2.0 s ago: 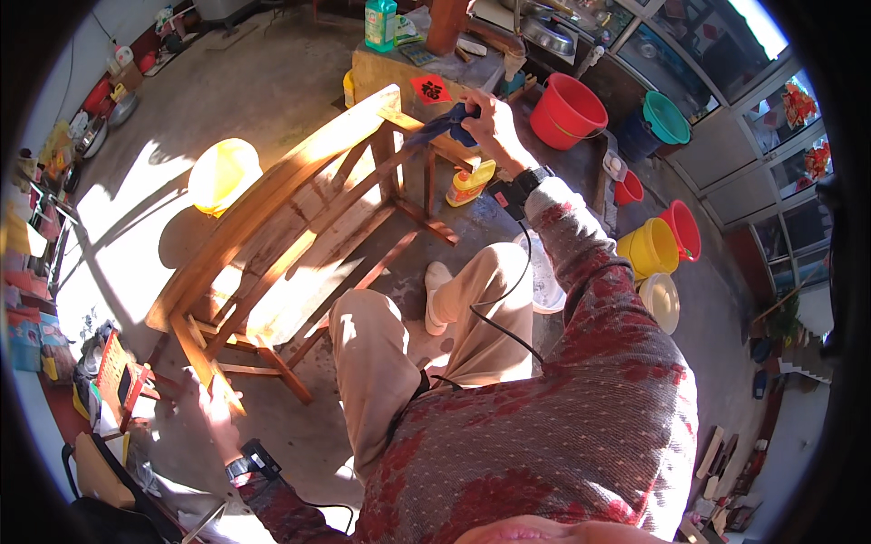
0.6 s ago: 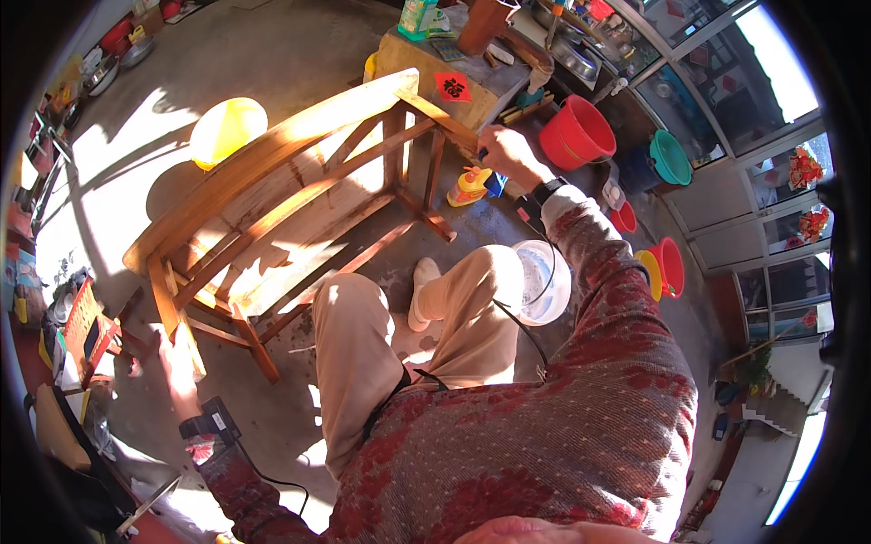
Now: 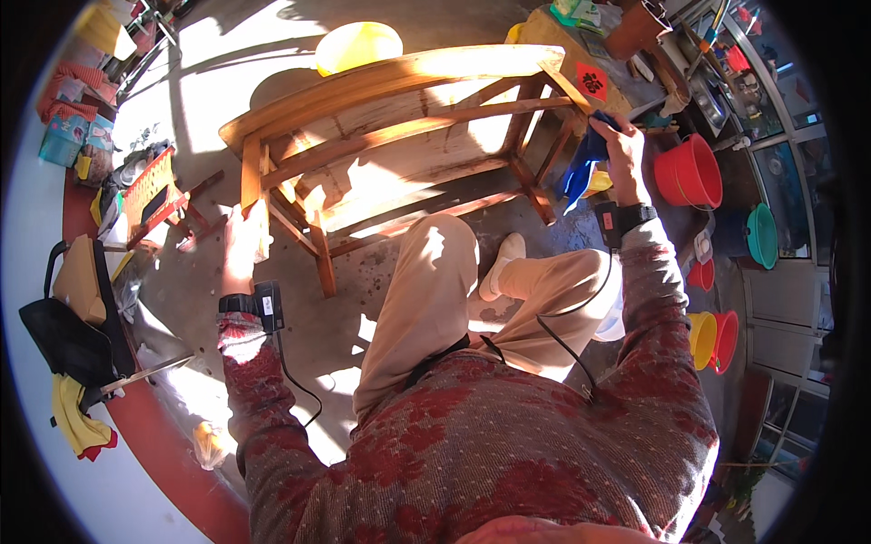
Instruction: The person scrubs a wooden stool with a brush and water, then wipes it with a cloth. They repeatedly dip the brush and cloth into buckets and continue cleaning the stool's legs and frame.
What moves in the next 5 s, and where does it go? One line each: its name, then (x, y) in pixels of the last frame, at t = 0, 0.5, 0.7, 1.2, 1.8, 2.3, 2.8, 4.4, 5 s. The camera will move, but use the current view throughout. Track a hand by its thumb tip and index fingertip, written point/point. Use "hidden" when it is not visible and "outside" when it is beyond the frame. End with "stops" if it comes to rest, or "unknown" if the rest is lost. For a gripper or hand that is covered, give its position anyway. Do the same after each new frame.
wooden stool: (401, 156) (389, 160) (383, 162) (390, 154) (380, 155) (336, 154) (347, 152) (380, 156) (389, 150)
blue cloth: (588, 156) (533, 121) (415, 137) (400, 193) (330, 216) (309, 232) (314, 230) (371, 242) (511, 184)
left hand: (259, 202)/(256, 206) (260, 199)/(256, 196) (266, 193)/(263, 201) (264, 186)/(256, 200) (272, 212)/(265, 214) (268, 219)/(263, 203) (268, 213)/(260, 203) (250, 204)/(249, 202) (244, 202)/(244, 198)
right hand: (593, 121)/(592, 114) (476, 108)/(477, 102) (397, 131)/(394, 123) (406, 151)/(394, 153) (328, 203)/(323, 205) (317, 240)/(313, 231) (318, 232)/(316, 223) (391, 236)/(391, 236) (517, 177)/(518, 169)

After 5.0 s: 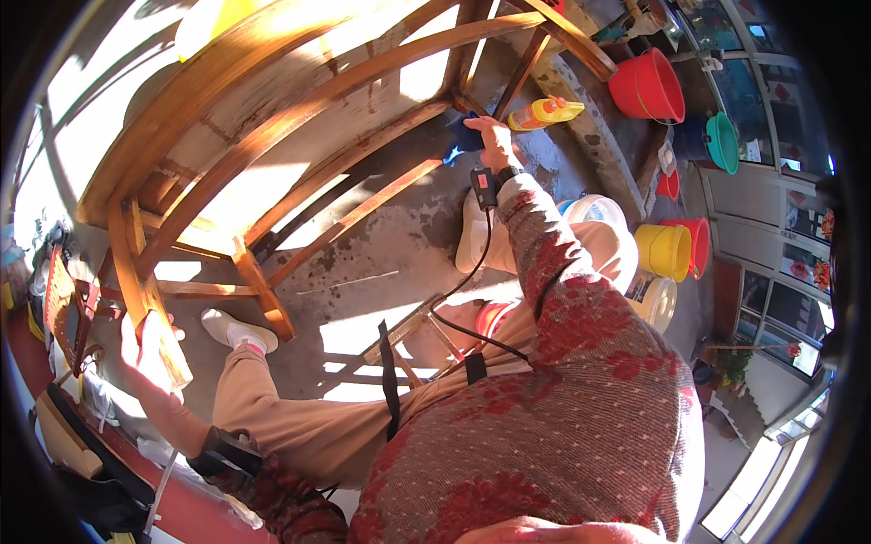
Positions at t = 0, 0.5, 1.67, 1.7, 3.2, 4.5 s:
wooden stool: (302, 147) (275, 159) hidden hidden (302, 153) (318, 122)
blue cloth: (465, 136) (372, 167) (153, 266) (155, 263) (481, 66) (549, 47)
left hand: (146, 318)/(144, 304) (162, 305)/(160, 297) unknown
right hand: (472, 126)/(471, 116) (391, 128)/(388, 123) (180, 261)/(163, 239) (182, 258)/(166, 236) (466, 63)/(463, 36) (573, 70)/(573, 66)

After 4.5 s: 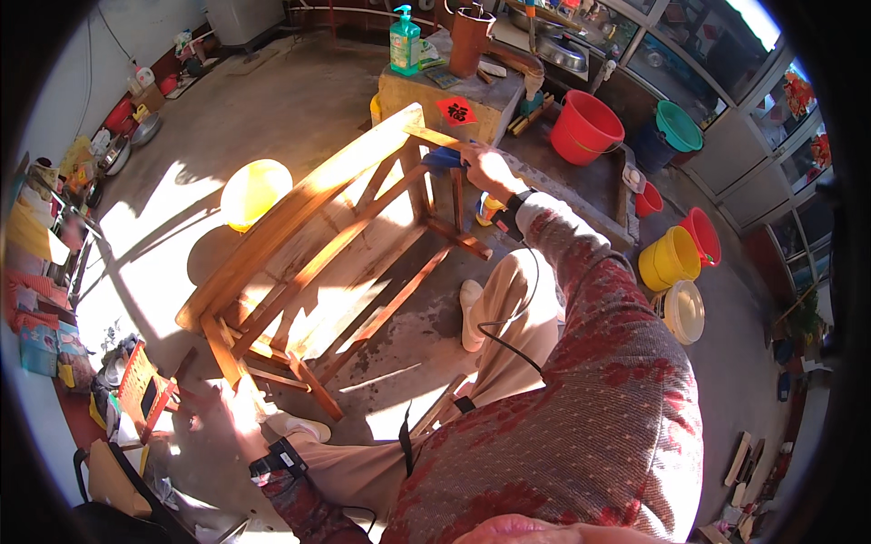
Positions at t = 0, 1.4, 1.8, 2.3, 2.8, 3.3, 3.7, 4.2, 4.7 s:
wooden stool: (327, 258) (291, 289) (282, 308) (283, 311) (286, 316) (283, 323) (280, 322) (276, 327) (309, 291)
blue cloth: (444, 159) (214, 374) (202, 363) (221, 353) (288, 438) (266, 360) (265, 392) (272, 398) (302, 360)
left hand: (242, 375)/(238, 373) (214, 382)/(200, 379) (204, 361)/(200, 356) (227, 360)/(230, 349) (276, 437)/(276, 427) (270, 369)/(256, 358) (255, 402)/(250, 396) (267, 412)/(260, 403) (296, 365)/(295, 362)
right hand: (466, 165)/(465, 163) (273, 324)/(272, 303) (282, 328)/(284, 311) (282, 329)/(283, 313) (281, 321)/(285, 306) (285, 320)/(284, 305) (291, 328)/(287, 313) (280, 324)/(274, 309) (308, 349)/(301, 336)

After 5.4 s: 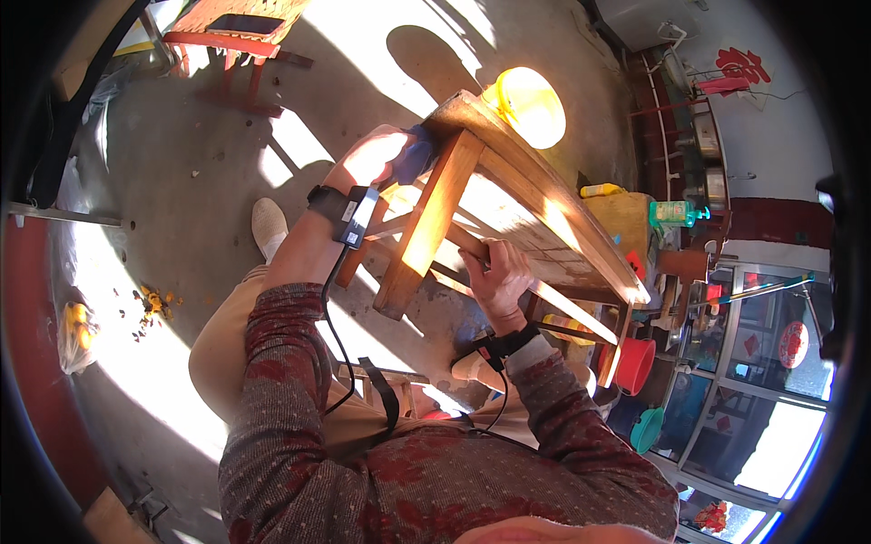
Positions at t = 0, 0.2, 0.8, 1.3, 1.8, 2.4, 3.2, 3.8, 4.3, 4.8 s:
wooden stool: (506, 224) (507, 225) (523, 237) (563, 273) (541, 290) (546, 302) (558, 293) (584, 299) (613, 299) (637, 313)
blue cloth: (412, 155) (432, 145) (355, 170) (488, 220) (491, 205) (510, 237) (596, 333) (625, 330) (673, 349) (739, 343)
left hand: (410, 135)/(422, 144) (447, 133)/(447, 139) (359, 156)/(351, 158) (495, 209)/(484, 198) (490, 208)/(482, 190) (506, 215)/(504, 175) (518, 303)/(519, 293) (541, 267)/(539, 254) (532, 212)/(528, 202) (641, 212)/(635, 190)
right hand: (464, 252)/(485, 252) (460, 251)/(482, 252) (456, 250)/(479, 249) (453, 247)/(471, 235) (472, 241)/(489, 223) (517, 274)/(532, 263) (601, 351)/(592, 348) (627, 339)/(620, 339) (674, 356)/(667, 348) (731, 353)/(717, 340)

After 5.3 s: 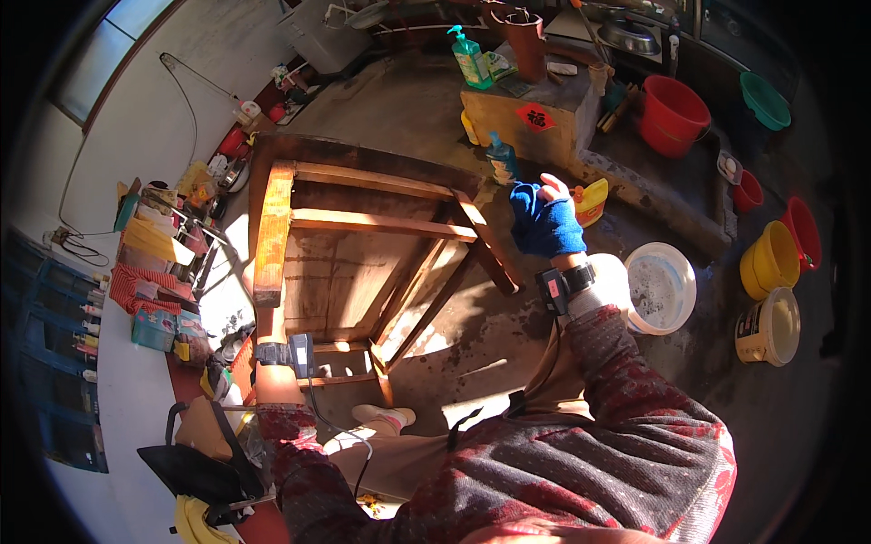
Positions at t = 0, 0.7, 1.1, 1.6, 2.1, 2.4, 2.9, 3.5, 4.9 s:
wooden stool: (361, 265) (339, 271) (353, 256) (329, 286) (343, 286) (341, 261) (362, 275) (356, 280) (353, 285)
blue cloth: (544, 223) (511, 223) (489, 223) (430, 205) (484, 225) (550, 261) (687, 358) (615, 387) (602, 395)
left hand: (271, 260)/(275, 270) (242, 284)/(243, 295) (282, 295)/(287, 312) (297, 333)/(305, 352) (279, 341)/(290, 344) (264, 325)/(275, 329) (232, 295)/(244, 309) (237, 302)/(248, 317) (230, 312)/(241, 325)
right hand: (540, 189)/(538, 185) (470, 198)/(458, 205) (457, 125)/(449, 139) (397, 146)/(386, 142) (477, 179)/(474, 189) (573, 195)/(558, 207) (708, 333)/(699, 339) (636, 374)/(624, 381) (587, 403)/(587, 400)

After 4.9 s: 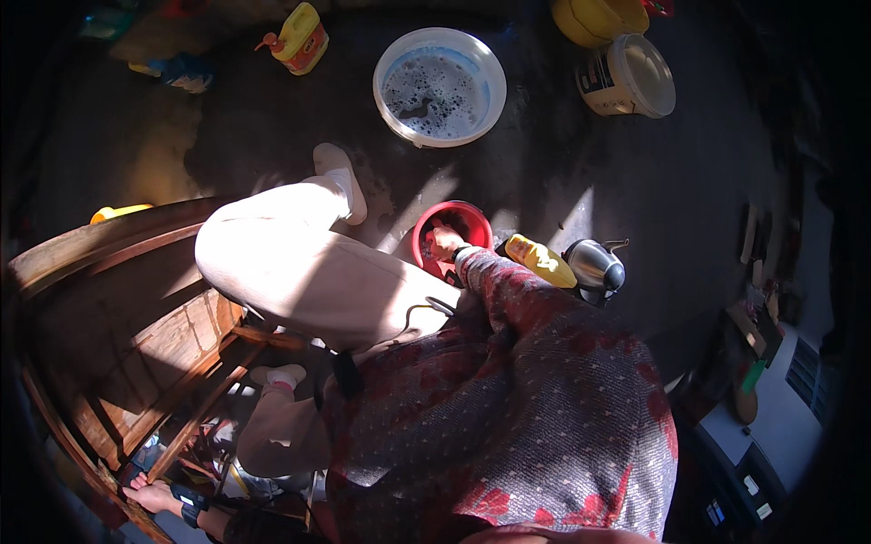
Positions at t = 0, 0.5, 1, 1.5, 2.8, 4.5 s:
wooden stool: (143, 347) (134, 338) (115, 337) (120, 351) (125, 350) (90, 307)
blue cloth: (444, 228) hidden hidden hidden (468, 186) (434, 122)
left hand: (124, 485)/(136, 483) (124, 483)/(137, 479) (123, 470)/(134, 464) (120, 466)/(135, 463) (149, 488)/(161, 488) (125, 247)/(114, 232)
right hand: (433, 247)/(431, 243) (451, 242)/(448, 226) (459, 225)/(456, 209) (460, 216)/(458, 199) (484, 175)/(479, 169) (436, 115)/(438, 115)

